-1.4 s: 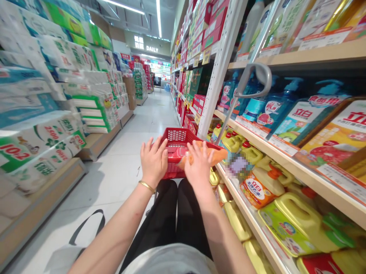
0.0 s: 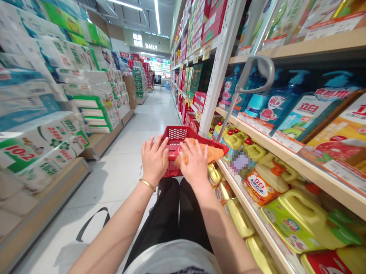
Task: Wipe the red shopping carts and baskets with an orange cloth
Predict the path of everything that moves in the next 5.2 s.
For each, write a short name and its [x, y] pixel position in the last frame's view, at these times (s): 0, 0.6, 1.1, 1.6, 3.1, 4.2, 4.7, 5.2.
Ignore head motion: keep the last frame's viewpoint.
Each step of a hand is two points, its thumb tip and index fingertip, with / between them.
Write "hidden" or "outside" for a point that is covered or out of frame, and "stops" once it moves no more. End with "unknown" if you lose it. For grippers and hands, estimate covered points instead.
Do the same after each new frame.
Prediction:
orange cloth: [200, 153] [202, 153] [198, 153] [195, 153] [208, 158] [209, 155] [198, 153] [194, 153]
right hand: [184, 153]/[183, 143] [186, 153]/[184, 143] [177, 155]/[176, 144] [174, 156]/[173, 145] [208, 149]/[206, 142] [204, 149]/[203, 142] [179, 156]/[177, 146] [172, 157]/[170, 146]

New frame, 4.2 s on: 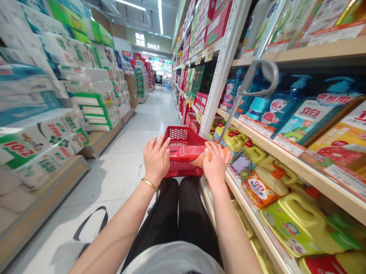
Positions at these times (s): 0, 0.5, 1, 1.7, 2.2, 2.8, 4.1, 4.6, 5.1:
orange cloth: [209, 156] [199, 154] [194, 154] [205, 169] [196, 165] [202, 155] [187, 152] [196, 155] [204, 156]
right hand: [205, 151]/[203, 143] [179, 156]/[178, 146] [173, 158]/[171, 147] [215, 144]/[205, 141] [187, 147]/[188, 140] [207, 148]/[212, 134] [181, 151]/[187, 140] [186, 152]/[195, 140] [201, 148]/[205, 141]

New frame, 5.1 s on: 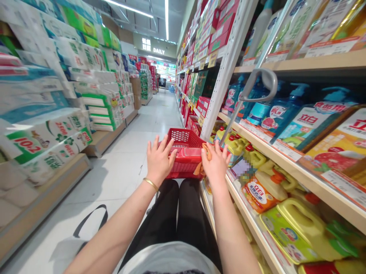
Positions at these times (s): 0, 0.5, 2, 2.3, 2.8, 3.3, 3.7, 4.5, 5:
orange cloth: [205, 158] [206, 161] [191, 155] [207, 161] [208, 161] [208, 161] [204, 160] [192, 155] [199, 153]
red shopping cart: [184, 154] [185, 154] [183, 153] [187, 153] [188, 152] [190, 153] [188, 153] [185, 149] [178, 146]
left hand: [174, 151]/[174, 140] [175, 152]/[174, 140] [174, 149]/[174, 137] [183, 150]/[183, 140] [187, 151]/[186, 140] [187, 150]/[187, 140] [185, 150]/[186, 140] [182, 148]/[184, 140] [173, 144]/[176, 138]
right hand: [202, 150]/[206, 143] [208, 150]/[208, 145] [179, 159]/[198, 139] [204, 150]/[211, 142] [208, 149]/[211, 143] [209, 148]/[210, 143] [208, 151]/[208, 143] [196, 150]/[196, 141] [201, 141]/[200, 144]

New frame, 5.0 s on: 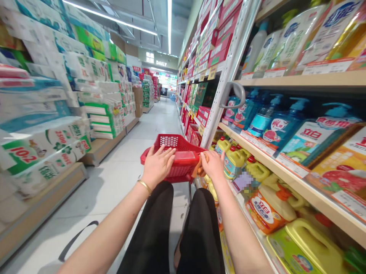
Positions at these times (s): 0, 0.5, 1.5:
orange cloth: [200, 166] [183, 177] [165, 171]
red shopping cart: [178, 158] [170, 158] [169, 156]
left hand: [173, 157]/[176, 150] [163, 151]/[165, 142] [172, 143]/[166, 143]
right hand: [202, 154]/[201, 156] [186, 169]/[184, 165] [174, 156]/[171, 151]

